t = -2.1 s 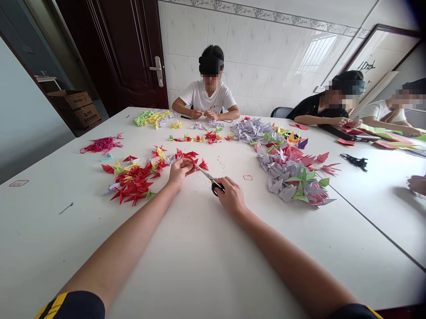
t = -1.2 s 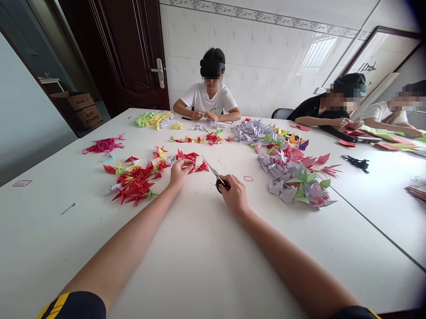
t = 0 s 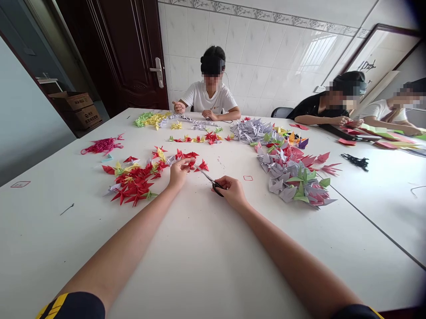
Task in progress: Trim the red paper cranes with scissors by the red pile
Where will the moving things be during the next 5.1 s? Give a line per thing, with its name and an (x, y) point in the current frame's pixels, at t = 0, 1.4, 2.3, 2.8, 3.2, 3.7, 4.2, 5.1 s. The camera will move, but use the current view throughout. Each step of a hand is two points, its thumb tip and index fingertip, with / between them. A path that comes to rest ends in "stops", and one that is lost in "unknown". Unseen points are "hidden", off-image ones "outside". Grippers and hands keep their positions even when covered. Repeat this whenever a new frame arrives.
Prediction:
black-handled scissors: (213, 182) (220, 159) (223, 177) (220, 179) stops
red paper crane: (197, 169) (197, 169) (197, 171) (197, 172) (187, 166) stops
left hand: (190, 167)/(195, 159) (193, 166)/(196, 162) (195, 175)/(201, 172) (198, 173)/(200, 172) (190, 166)/(190, 165) (192, 166)/(192, 164) (190, 165)/(190, 163) (190, 166)/(194, 162)
right hand: (215, 188)/(215, 185) (217, 161)/(223, 159) (224, 182)/(225, 179) (222, 187)/(222, 184) (220, 187)/(221, 184) (220, 188)/(221, 185) (221, 189)/(220, 182) (217, 188)/(223, 188)

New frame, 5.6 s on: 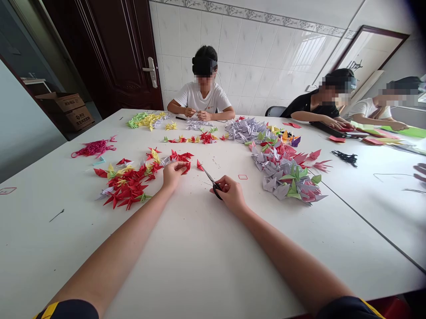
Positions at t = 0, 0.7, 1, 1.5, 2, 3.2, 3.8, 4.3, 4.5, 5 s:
red paper crane: (183, 167) (183, 167) (187, 169) (187, 168) (187, 169) (187, 168) (186, 168) (189, 169) (190, 170) (193, 173)
left hand: (188, 167)/(187, 164) (187, 165)/(187, 163) (190, 166)/(190, 164) (190, 167)/(190, 164) (191, 168)/(190, 166) (191, 166)/(190, 166) (190, 167)/(190, 167) (194, 166)/(191, 164) (195, 167)/(189, 162) (198, 171)/(192, 161)

